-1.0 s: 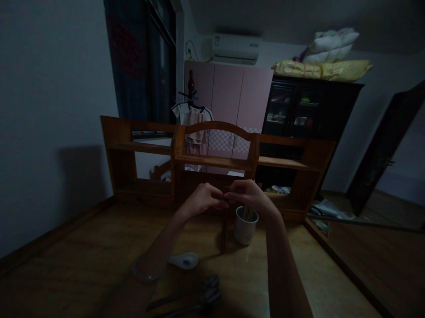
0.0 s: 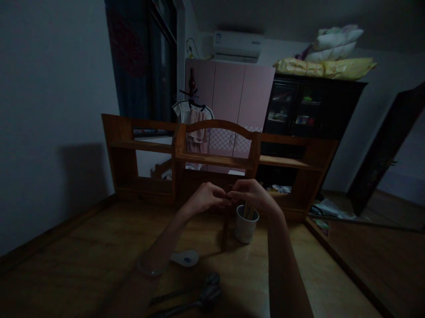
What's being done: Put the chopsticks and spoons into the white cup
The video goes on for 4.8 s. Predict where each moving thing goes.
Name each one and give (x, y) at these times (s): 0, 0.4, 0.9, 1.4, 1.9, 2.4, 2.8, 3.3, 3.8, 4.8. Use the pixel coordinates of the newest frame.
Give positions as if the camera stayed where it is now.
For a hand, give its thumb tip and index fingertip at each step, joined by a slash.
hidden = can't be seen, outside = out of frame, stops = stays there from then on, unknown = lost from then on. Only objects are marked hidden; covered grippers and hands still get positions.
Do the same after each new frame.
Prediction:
dark brown chopsticks: (225, 223) (226, 223) (228, 222) hidden (280, 190) (262, 203) (260, 204) (259, 205) stops
left hand: (232, 204)/(231, 202) (231, 204)/(232, 202) (233, 204)/(231, 203) (218, 188)/(217, 182) (201, 165)/(205, 168) stops
right hand: (229, 194)/(233, 196) (230, 195)/(233, 196) (229, 196)/(234, 199) (258, 177)/(259, 180) (304, 174)/(306, 177) (272, 186)/(274, 190) (270, 188)/(273, 194) (270, 189)/(273, 194) (268, 191)/(271, 196) (255, 192)/(246, 183)

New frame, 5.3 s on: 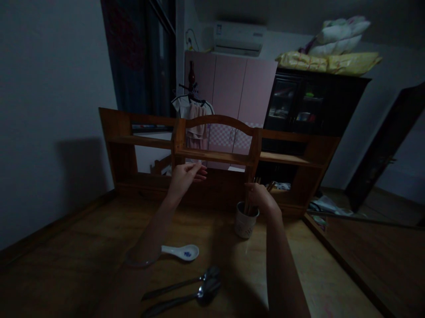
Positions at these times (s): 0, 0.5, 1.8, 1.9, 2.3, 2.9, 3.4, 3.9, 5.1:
metal spoon: (186, 283) (188, 285) (238, 200) (239, 204) (253, 186) (250, 196) (246, 202) (244, 204) (242, 204)
left hand: (203, 162)/(206, 169) (213, 273)/(220, 266) (232, 186)/(234, 187) (233, 188)/(234, 190) (231, 171)/(231, 169) (197, 154)/(199, 159) (191, 152)/(197, 156) (194, 154)/(199, 159) unknown
right hand: (252, 193)/(244, 186) (252, 181)/(246, 180) (242, 186)/(237, 185) (241, 185)/(237, 186) (271, 165)/(267, 163) (256, 176)/(255, 176) (248, 185)/(245, 183) (244, 191)/(239, 189) (247, 191)/(239, 188)

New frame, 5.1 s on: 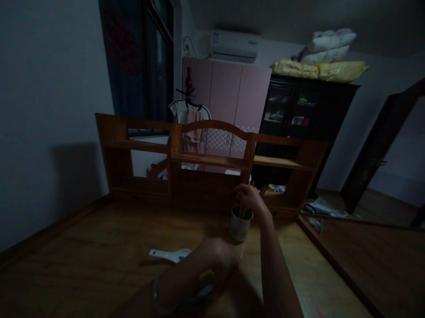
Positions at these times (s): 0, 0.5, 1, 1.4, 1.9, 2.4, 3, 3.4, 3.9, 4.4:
metal spoon: (187, 301) (190, 295) (193, 290) (195, 287) (199, 253) (229, 235) (234, 233) (236, 234) (251, 208) (251, 204)
right hand: (241, 194)/(234, 191) (240, 194)/(234, 191) (240, 194)/(234, 191) (241, 191)/(237, 189) (230, 194)/(223, 190) (228, 217)/(223, 208) (231, 203)/(230, 201) (232, 201)/(231, 200) (258, 180)/(252, 178) (262, 179)/(263, 179)

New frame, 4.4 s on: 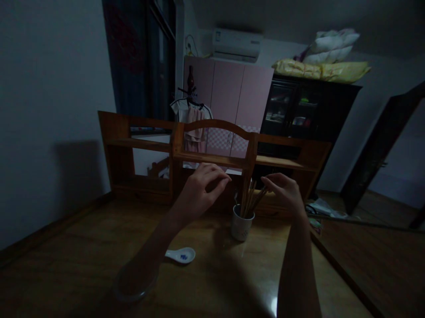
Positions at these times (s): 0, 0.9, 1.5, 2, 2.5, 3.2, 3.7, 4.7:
metal spoon: (253, 204) (249, 210) (249, 212) (251, 211) (251, 211) hidden hidden hidden
white ceramic spoon: (178, 255) (178, 255) (178, 255) (178, 255) (200, 235) (244, 193) (241, 195) (239, 184)
left hand: (228, 181)/(231, 182) (230, 186)/(233, 189) (228, 197)/(228, 198) (195, 252)/(201, 244) unknown
right hand: (264, 179)/(266, 179) (249, 207)/(249, 207) (251, 210)/(251, 212) (256, 191)/(256, 196) (261, 185)/(260, 191) (242, 187)/(239, 192) (246, 181)/(243, 184) (243, 184)/(239, 184)

